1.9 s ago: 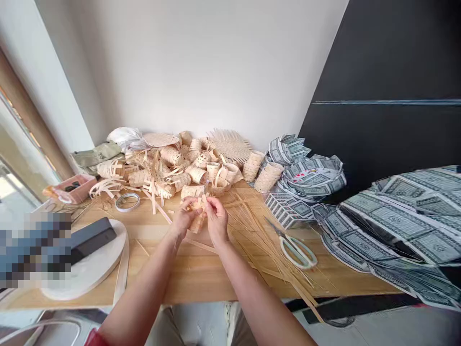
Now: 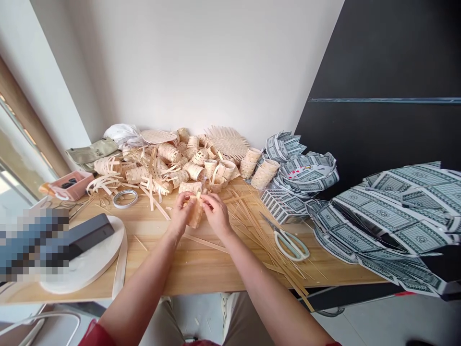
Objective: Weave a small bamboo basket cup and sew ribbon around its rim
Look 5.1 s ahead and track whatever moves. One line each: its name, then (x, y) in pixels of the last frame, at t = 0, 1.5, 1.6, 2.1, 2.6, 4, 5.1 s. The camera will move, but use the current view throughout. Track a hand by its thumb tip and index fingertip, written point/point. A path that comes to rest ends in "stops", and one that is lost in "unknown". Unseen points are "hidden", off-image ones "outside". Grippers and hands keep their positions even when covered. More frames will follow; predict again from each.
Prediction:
small woven bamboo basket cup: (195, 211) (208, 203) (207, 204) (203, 209) (204, 211) (207, 209) (208, 207)
left hand: (196, 200)/(192, 197) (206, 211)/(201, 189) (207, 214)/(204, 192) (205, 212)/(201, 197) (204, 214)/(200, 204) (208, 210)/(207, 201) (204, 210)/(204, 194)
right hand: (203, 202)/(198, 198) (210, 210)/(214, 192) (209, 212)/(211, 193) (205, 213)/(205, 196) (206, 217)/(206, 202) (211, 210)/(208, 203) (220, 202)/(210, 194)

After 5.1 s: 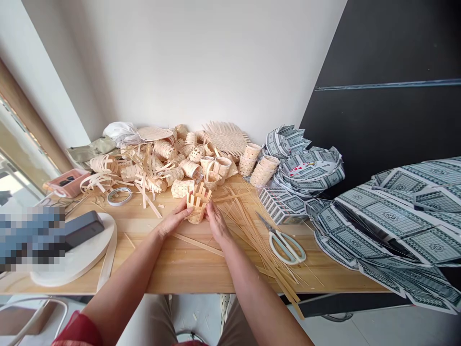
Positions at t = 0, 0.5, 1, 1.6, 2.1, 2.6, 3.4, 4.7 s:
left hand: (193, 209)/(194, 193) (191, 206)/(194, 196) (184, 198)/(187, 204) (192, 206)/(187, 210) (193, 207)/(189, 209) (194, 206)/(192, 201) (190, 200)/(189, 205) (195, 208)/(189, 189)
right hand: (208, 202)/(200, 193) (204, 204)/(197, 194) (195, 211)/(203, 194) (193, 213)/(202, 194) (205, 201)/(200, 195) unknown

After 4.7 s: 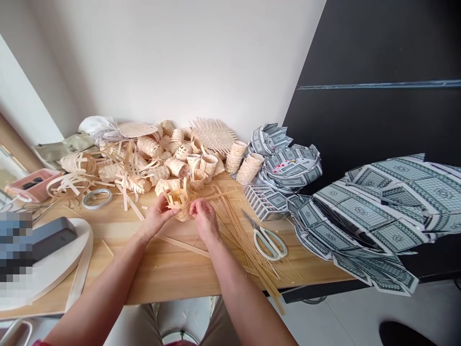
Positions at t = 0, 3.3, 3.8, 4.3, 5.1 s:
long flat bamboo strip: hidden hidden hidden (245, 222) (251, 188)
thin yellowish bamboo strip: hidden (216, 196) (217, 195) (213, 190) (219, 183)
right hand: (198, 200)/(195, 210) (230, 195)/(233, 193) (226, 197)/(229, 195) (233, 183)/(235, 182) (254, 157)/(251, 159)

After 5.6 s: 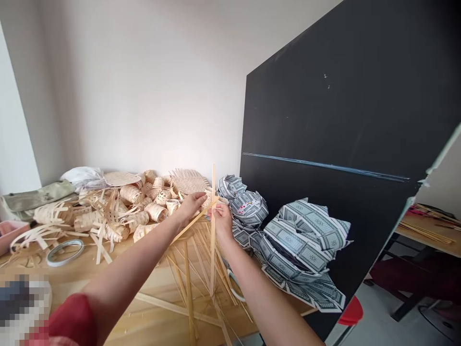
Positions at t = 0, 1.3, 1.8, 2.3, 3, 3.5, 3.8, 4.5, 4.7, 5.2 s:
small woven bamboo basket cup: (152, 251) (152, 251) (152, 251) (151, 246) (150, 239) (152, 239) (155, 240) (159, 252) (159, 255) (159, 256)
long flat bamboo strip: (213, 231) (182, 204) (169, 213) (194, 263) (173, 243) (174, 242) (175, 237) (181, 223) (175, 224) (175, 224)
thin yellowish bamboo strip: (190, 225) (203, 237) stops
left hand: (209, 197)/(210, 198) (166, 186)/(158, 186) (174, 214)/(168, 214) unknown

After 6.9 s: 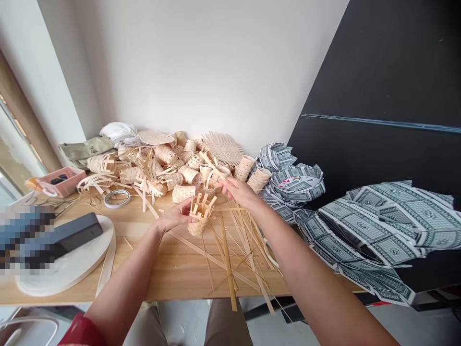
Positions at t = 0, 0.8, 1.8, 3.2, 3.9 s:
long flat bamboo strip: (229, 185) (267, 189) (258, 201) (232, 214) (230, 217)
right hand: (220, 183)/(217, 190) (247, 185)/(241, 191) (227, 199)/(222, 206) (222, 210)/(219, 218) (224, 213)/(218, 212)

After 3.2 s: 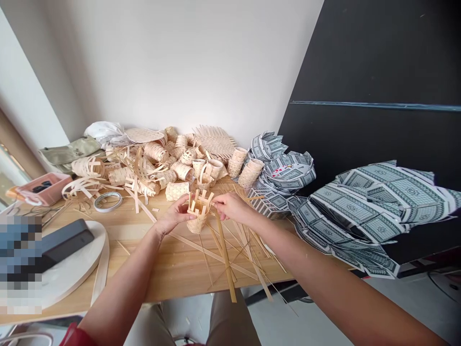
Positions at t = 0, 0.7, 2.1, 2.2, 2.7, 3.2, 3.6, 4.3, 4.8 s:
long flat bamboo strip: (227, 208) (225, 211) (220, 243) (232, 227) (248, 211) (215, 165) (193, 166) (189, 188) (202, 201)
right hand: (216, 205)/(214, 213) (218, 207)/(212, 207) (213, 211)/(209, 214) (212, 211)/(209, 213) (212, 206)/(206, 196) (211, 198)/(210, 199) (209, 199)/(205, 198) (211, 205)/(205, 205) (207, 206)/(209, 210)

